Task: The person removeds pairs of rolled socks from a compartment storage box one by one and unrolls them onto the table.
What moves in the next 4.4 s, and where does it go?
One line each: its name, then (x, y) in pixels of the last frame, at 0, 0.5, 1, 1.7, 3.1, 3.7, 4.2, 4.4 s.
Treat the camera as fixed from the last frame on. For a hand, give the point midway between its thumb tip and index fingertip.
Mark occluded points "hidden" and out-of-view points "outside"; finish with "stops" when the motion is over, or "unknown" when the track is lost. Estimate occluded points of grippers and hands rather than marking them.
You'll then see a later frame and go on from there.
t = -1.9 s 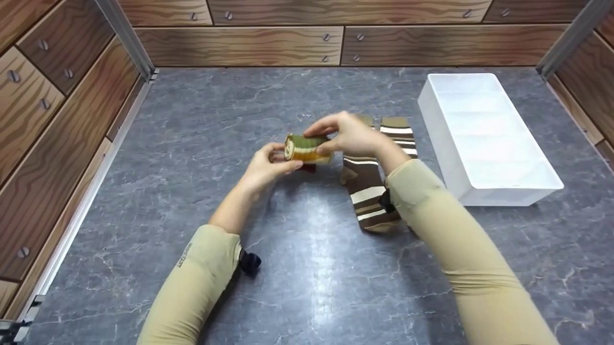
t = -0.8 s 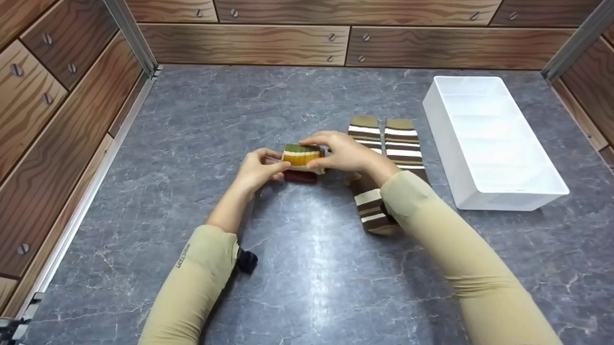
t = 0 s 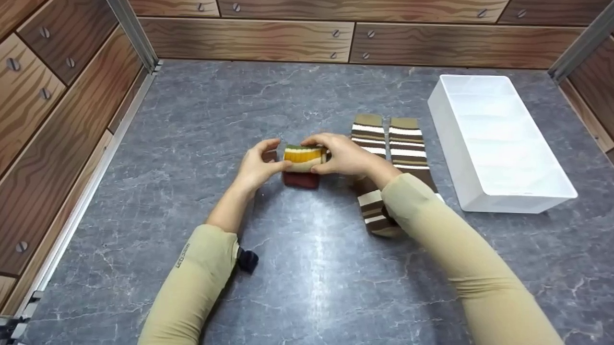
cream sock with maroon cuff and green toe: (303, 163) (304, 188) (304, 196) (304, 191) (306, 182) stops
cream sock with maroon cuff and green toe: (303, 163) (304, 188) (304, 196) (304, 191) (306, 182) stops
left hand: (295, 157) (304, 171) (306, 177) (309, 181) (299, 161) (315, 173) (317, 169) (315, 176)
right hand: (316, 163) (318, 187) (320, 188) (322, 173) (323, 159) (325, 148) (324, 162) (324, 151)

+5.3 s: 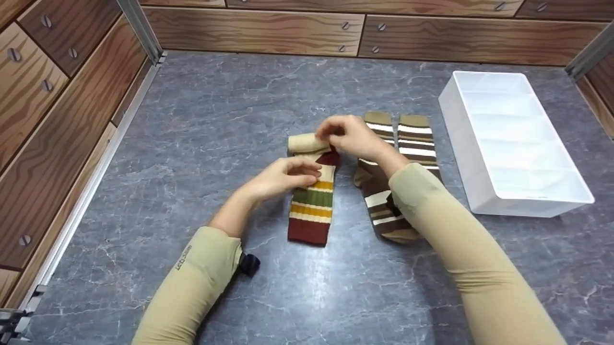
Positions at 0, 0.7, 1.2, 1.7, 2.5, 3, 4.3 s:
cream sock with maroon cuff and green toe: (317, 184) (315, 171) (316, 183) (315, 183) (314, 184) (314, 186) (279, 160)
cream sock with maroon cuff and green toe: (317, 184) (315, 171) (316, 183) (315, 183) (315, 184) (315, 185) (282, 165)
left hand: (327, 180) (332, 190) (332, 201) (341, 214) (336, 216) (320, 207) (266, 149)
right hand: (331, 146) (327, 142) (326, 136) (326, 148) (330, 142) (334, 143) (345, 166)

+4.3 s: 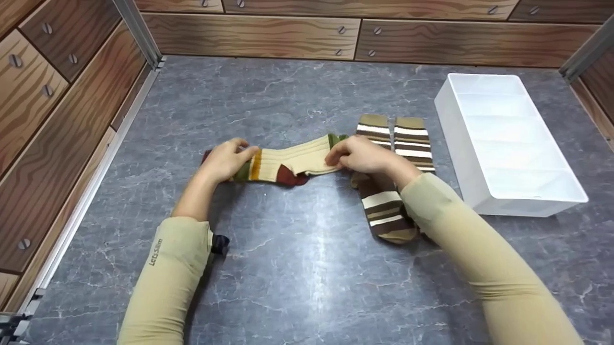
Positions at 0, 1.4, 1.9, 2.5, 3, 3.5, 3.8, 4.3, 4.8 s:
cream sock with maroon cuff and green toe: (276, 163) (284, 165) (306, 169) (318, 181) (318, 182) (318, 181) (318, 181) (292, 175) (267, 186)
cream sock with maroon cuff and green toe: (280, 168) (282, 170) (305, 174) (317, 186) stops
left hand: (264, 151) (286, 149) (317, 152) (323, 159) (312, 157) (314, 155) (314, 153) (288, 146) (263, 160)
right hand: (342, 168) (327, 204) (324, 238) (335, 248) (353, 230) (352, 226) (347, 222) (323, 215) (297, 231)

